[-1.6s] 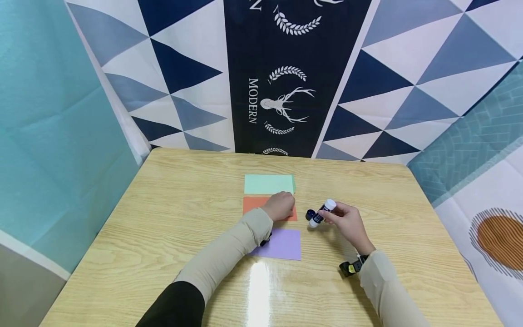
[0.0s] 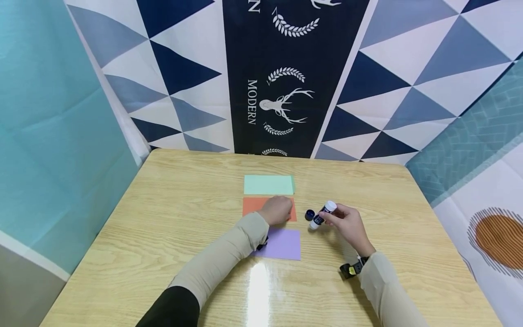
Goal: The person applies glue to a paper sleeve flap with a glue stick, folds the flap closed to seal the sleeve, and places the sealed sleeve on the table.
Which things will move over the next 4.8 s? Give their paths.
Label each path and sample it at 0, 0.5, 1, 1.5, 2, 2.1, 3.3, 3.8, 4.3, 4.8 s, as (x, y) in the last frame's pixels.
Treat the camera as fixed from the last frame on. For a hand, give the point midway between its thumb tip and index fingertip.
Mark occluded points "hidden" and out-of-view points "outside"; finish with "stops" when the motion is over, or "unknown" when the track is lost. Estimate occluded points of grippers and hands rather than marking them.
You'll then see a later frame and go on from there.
black and white glue stick: (323, 215) (324, 214) (324, 214) (323, 214) (324, 213) (325, 213) (319, 200) (306, 176) (295, 168) (291, 171)
left hand: (297, 216) (296, 215) (296, 206) (287, 194) (282, 189) (282, 190) (285, 189) stops
right hand: (330, 213) (331, 213) (331, 213) (330, 212) (332, 212) (332, 212) (327, 198) (312, 173) (302, 168) (297, 171)

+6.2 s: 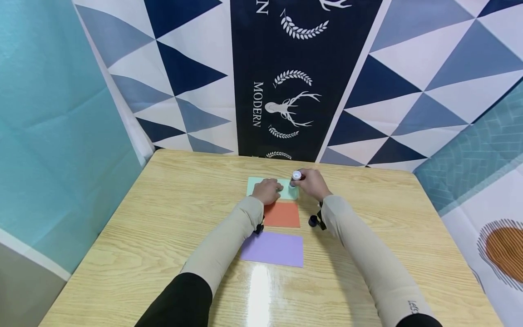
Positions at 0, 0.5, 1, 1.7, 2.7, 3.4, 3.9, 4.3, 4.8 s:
black and white glue stick: (295, 179) (295, 183) (296, 187) (295, 187) (295, 177) (295, 175) (295, 180) (294, 185) (298, 190)
right hand: (300, 182) (300, 186) (301, 191) (300, 191) (301, 179) (301, 175) (300, 183) (299, 188) (303, 193)

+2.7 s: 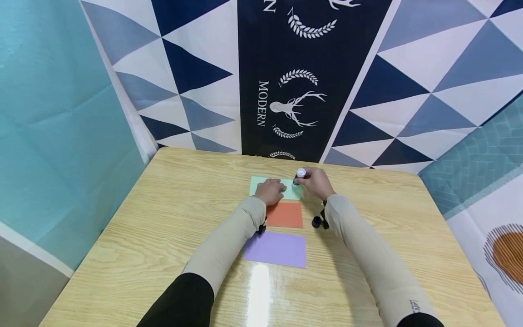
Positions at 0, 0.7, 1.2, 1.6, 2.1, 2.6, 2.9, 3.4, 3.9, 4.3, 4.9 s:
black and white glue stick: (299, 177) (299, 175) (299, 181) (298, 185) (302, 190) (310, 183) (313, 181) (319, 178) (324, 179) (326, 181) (327, 182)
right hand: (305, 179) (304, 176) (304, 184) (303, 189) (307, 193) (316, 182) (320, 180) (326, 176) (331, 177) stops

